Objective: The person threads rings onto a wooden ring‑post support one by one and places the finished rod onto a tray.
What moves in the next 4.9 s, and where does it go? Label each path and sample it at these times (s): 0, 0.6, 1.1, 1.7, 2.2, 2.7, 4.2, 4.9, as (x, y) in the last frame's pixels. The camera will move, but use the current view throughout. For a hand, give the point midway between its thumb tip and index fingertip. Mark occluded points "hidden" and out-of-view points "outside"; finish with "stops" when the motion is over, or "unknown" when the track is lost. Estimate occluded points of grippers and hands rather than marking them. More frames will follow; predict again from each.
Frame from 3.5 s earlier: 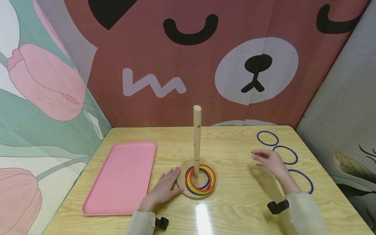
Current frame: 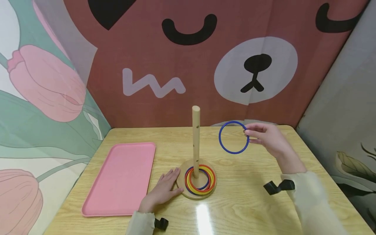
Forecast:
blue plastic ring: (234, 137) (205, 119) (199, 131) (202, 165) (202, 177) stops
right hand: (246, 130) (221, 112) (214, 124) (211, 155) (210, 167) (213, 165) (295, 150) (296, 158)

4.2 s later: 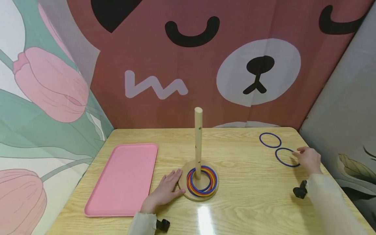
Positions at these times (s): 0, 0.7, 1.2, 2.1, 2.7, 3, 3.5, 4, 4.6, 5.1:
blue plastic ring: (288, 157) (284, 160) (277, 160) (240, 129) (223, 109) (211, 111) (203, 127) (202, 149) (204, 170) (205, 176)
right hand: (299, 152) (300, 161) (290, 158) (255, 125) (239, 105) (229, 106) (218, 121) (214, 142) (213, 161) (213, 167)

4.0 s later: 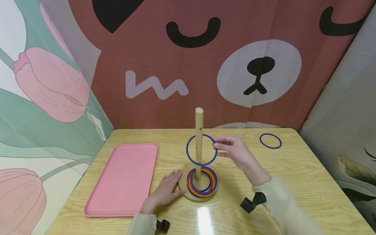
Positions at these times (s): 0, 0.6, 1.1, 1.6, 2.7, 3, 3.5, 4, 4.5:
blue plastic ring: (202, 149) (204, 171) (205, 177) stops
blue plastic ring: (271, 141) (271, 141) (271, 141) (271, 141) (271, 141) (270, 141) (267, 149) (266, 148) (263, 155)
right hand: (214, 143) (214, 162) (214, 168) (226, 161) (279, 144) (278, 146) (275, 151) (278, 150) (273, 154)

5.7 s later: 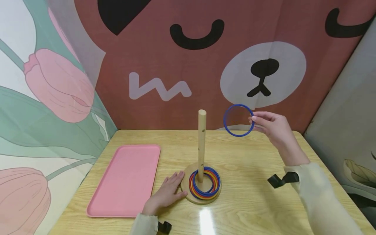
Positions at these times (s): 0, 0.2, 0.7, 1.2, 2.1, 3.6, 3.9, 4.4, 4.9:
blue plastic ring: (239, 120) (229, 112) (204, 120) (200, 146) (207, 179) hidden hidden hidden hidden
right hand: (254, 116) (245, 108) (220, 112) (213, 137) (215, 168) (202, 161) stops

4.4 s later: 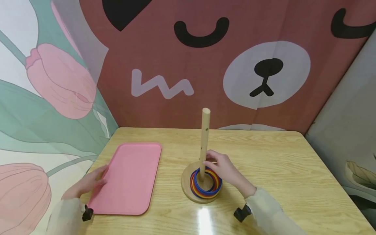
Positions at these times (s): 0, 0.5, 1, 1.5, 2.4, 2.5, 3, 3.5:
wooden ring post with stacked rings: (203, 164) (204, 163) (215, 158) (216, 156) (211, 159) (212, 160) (215, 162) (215, 163)
pink tray: (128, 177) (127, 177) (143, 180) (172, 186) (209, 189) (211, 189) stops
left hand: (109, 174) (106, 176) (121, 179) (150, 182) (183, 187) (185, 187) stops
right hand: (203, 160) (204, 159) (216, 152) (218, 149) (212, 153) (213, 154) (216, 155) (215, 156)

